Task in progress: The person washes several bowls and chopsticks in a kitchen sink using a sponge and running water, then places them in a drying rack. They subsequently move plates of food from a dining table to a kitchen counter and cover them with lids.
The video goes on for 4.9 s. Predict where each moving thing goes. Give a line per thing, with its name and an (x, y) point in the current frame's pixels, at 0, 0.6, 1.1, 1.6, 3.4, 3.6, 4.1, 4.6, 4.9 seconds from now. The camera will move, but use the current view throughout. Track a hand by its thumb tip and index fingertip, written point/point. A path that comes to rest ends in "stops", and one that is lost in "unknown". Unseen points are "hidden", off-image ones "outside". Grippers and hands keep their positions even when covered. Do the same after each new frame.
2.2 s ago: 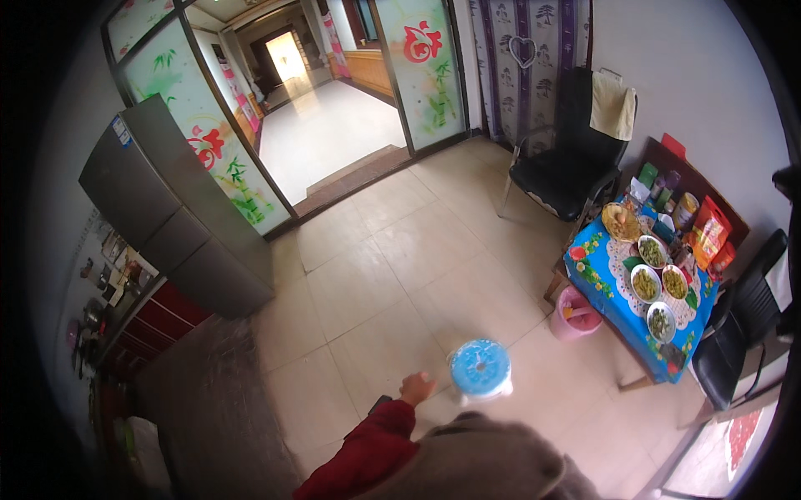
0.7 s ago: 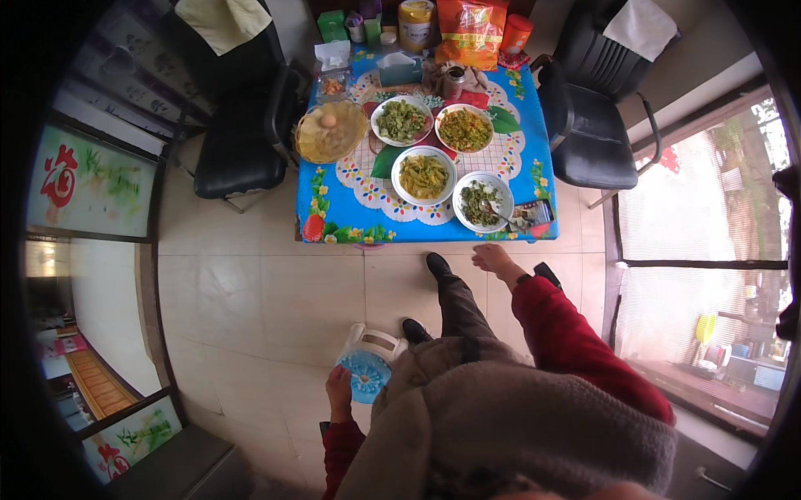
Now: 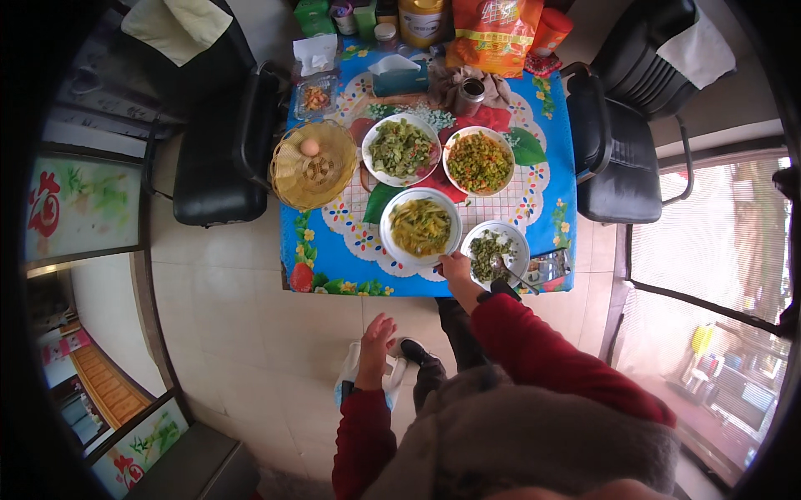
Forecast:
white plate of yellow-green vegetables: (421, 227) (373, 286) (328, 374) outside outside outside outside (193, 490) (179, 473)
plate of diced green and red vegetables: (478, 161) (478, 161) (489, 174) (369, 365) (247, 476) (232, 473) (201, 467) (173, 443) (166, 431)
left hand: (386, 324)/(383, 313) (369, 338)/(363, 310) (355, 410)/(344, 386) outside outside outside outside (207, 489)/(205, 485) (191, 471)/(188, 467)
right hand: (439, 257)/(438, 255) (500, 197)/(498, 194) (517, 192)/(516, 188) (415, 350)/(404, 346) (249, 474)/(248, 473) (229, 470)/(231, 469) (200, 465)/(201, 464) (174, 441)/(174, 440) (168, 432)/(168, 430)

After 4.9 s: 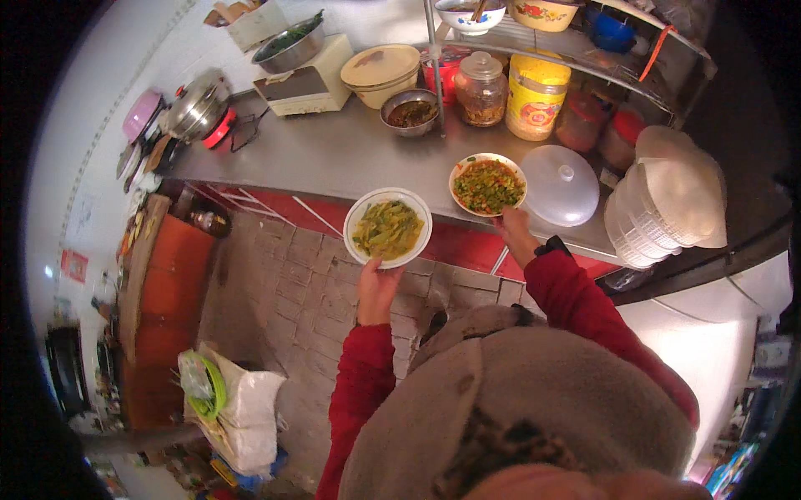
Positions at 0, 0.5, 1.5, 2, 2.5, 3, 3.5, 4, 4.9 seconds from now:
white plate of yellow-green vegetables: (388, 227) (405, 151) hidden hidden hidden hidden hidden hidden hidden
plate of diced green and red vegetables: (488, 185) (492, 166) hidden hidden hidden hidden hidden hidden hidden
left hand: (380, 257)/(382, 240) (398, 184)/(403, 177) (547, 266)/(540, 271) (632, 337)/(630, 338) (652, 449)/(649, 447) (646, 430)/(648, 425) (674, 479)/(672, 479) (662, 465)/(662, 463) (699, 472)/(697, 470)
right hand: (503, 205)/(501, 203) (500, 190)/(501, 190) (513, 469)/(510, 469) (511, 490)/(507, 488) outside outside outside outside (682, 484)/(682, 484)

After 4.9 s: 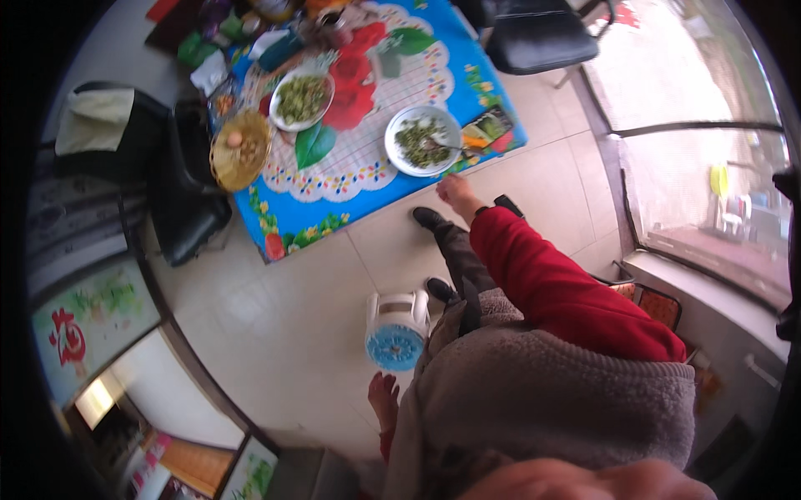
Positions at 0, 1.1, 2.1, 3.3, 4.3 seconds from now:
white plate of chopped greens with spoon: (423, 140) (311, 283) (433, 454) (463, 455) (439, 478)
pink floral plate of leafy greens: (302, 99) (302, 99) (384, 306) (365, 406) (373, 407)
left hand: (382, 380)/(382, 373) (350, 326)/(336, 309) (467, 441)/(449, 438) (482, 439)/(477, 437) (463, 459)/(459, 457)
right hand: (442, 178)/(440, 178) (349, 135)/(346, 141) (405, 274)/(403, 274) (365, 391)/(365, 387) (370, 394)/(373, 390)

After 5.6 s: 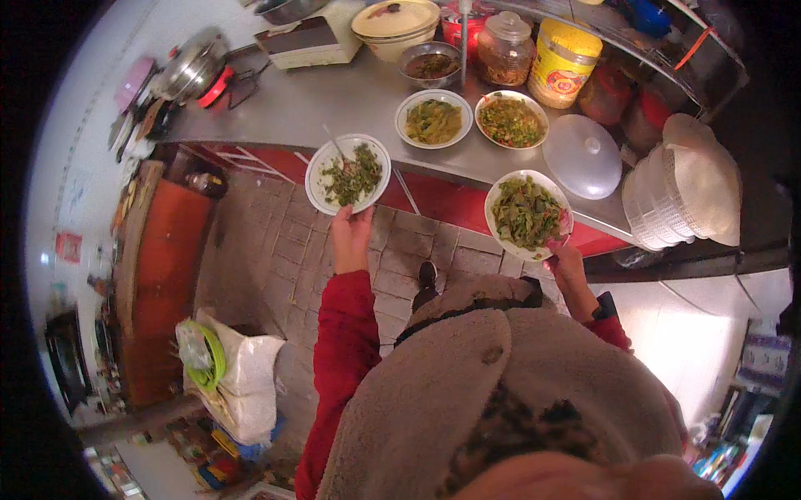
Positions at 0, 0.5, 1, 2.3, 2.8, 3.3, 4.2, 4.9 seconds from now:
plate of diced green and red vegetables: (511, 120) (511, 120) (511, 120) (511, 120) (538, 74) (541, 67) (541, 67) (544, 60)
white plate of chopped greens with spoon: (348, 174) (350, 78) (366, 31) stops
pink floral plate of leafy greens: (528, 215) (513, 166) (519, 120) (520, 119) (527, 115) (542, 96) (613, 111) (652, 82)
translucent plastic dome lid: (583, 156) (583, 156) (583, 156) (583, 156) (583, 156) (614, 118) (651, 120) (655, 121)
left hand: (349, 205)/(345, 193) (352, 129)/(351, 123) (368, 98)/(373, 100) (458, 173)/(465, 168) (464, 172)/(469, 166) (475, 150)/(480, 146) (541, 154)/(545, 156) (543, 97)/(550, 100)
right hand: (551, 242)/(548, 240) (538, 226)/(538, 221) (545, 190)/(538, 195) (548, 140)/(541, 150) (559, 102)/(550, 107) (625, 112)/(638, 101) (676, 125)/(678, 117) (681, 133)/(685, 120)

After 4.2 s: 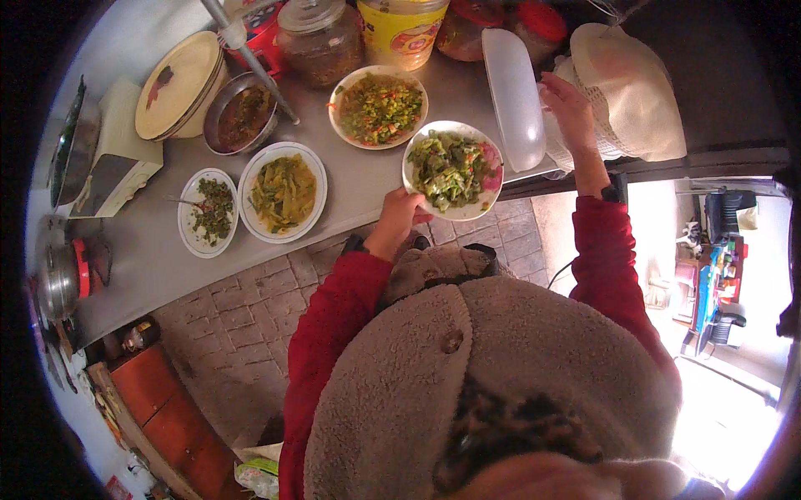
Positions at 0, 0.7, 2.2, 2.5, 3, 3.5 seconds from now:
white plate of yellow-green vegetables: (282, 191) (282, 191) (298, 167) (291, 150) stops
plate of diced green and red vegetables: (378, 107) (378, 102) (351, 102) stops
pink floral plate of leafy greens: (452, 170) (489, 93) stops
translucent plastic dome lid: (514, 100) (516, 102) (427, 100) (425, 99) (414, 73) (414, 73)
round cream mesh cloth: (630, 90) (630, 90) (630, 90) (630, 90) (630, 90) (617, 61)
left hand: (422, 195)/(427, 191) (398, 132)/(407, 130) (328, 194)/(340, 192) (272, 231)/(285, 227) (220, 220)/(225, 215) (220, 227)/(226, 224)
right hand: (544, 89)/(544, 75) (552, 96)/(552, 76) (431, 90)/(422, 71) (431, 88)/(428, 64) (622, 65)/(631, 48) (632, 59)/(634, 58)

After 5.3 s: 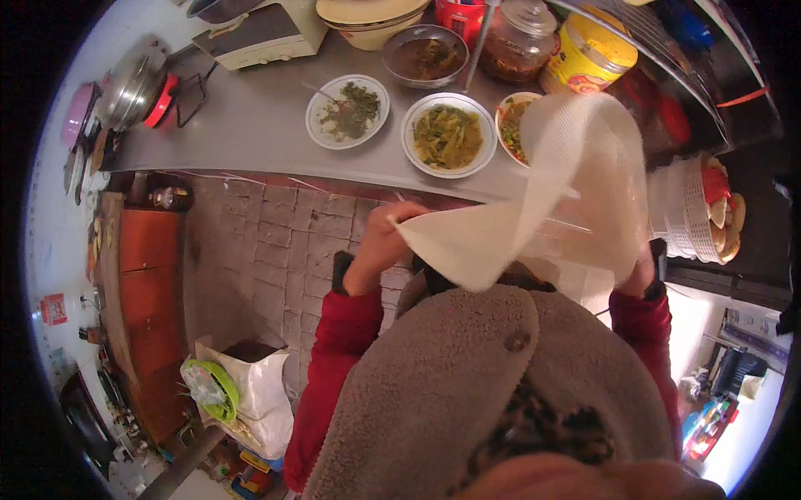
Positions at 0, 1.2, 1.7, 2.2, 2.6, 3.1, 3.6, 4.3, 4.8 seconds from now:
round cream mesh cloth: (551, 194) (415, 128) (527, 167) (766, 252) (768, 235) (725, 211) (718, 217) (706, 226) (711, 200)
left hand: (428, 221)/(432, 202) (365, 79)/(361, 75) (444, 135)/(459, 128) (510, 204)/(519, 188) (530, 218)/(534, 203) (549, 237)/(554, 222) (545, 233)/(549, 221) (545, 229)/(545, 216) (543, 239)/(545, 229)
right hand: (637, 187)/(594, 169) (486, 182)/(484, 178) (624, 215)/(618, 200) unknown

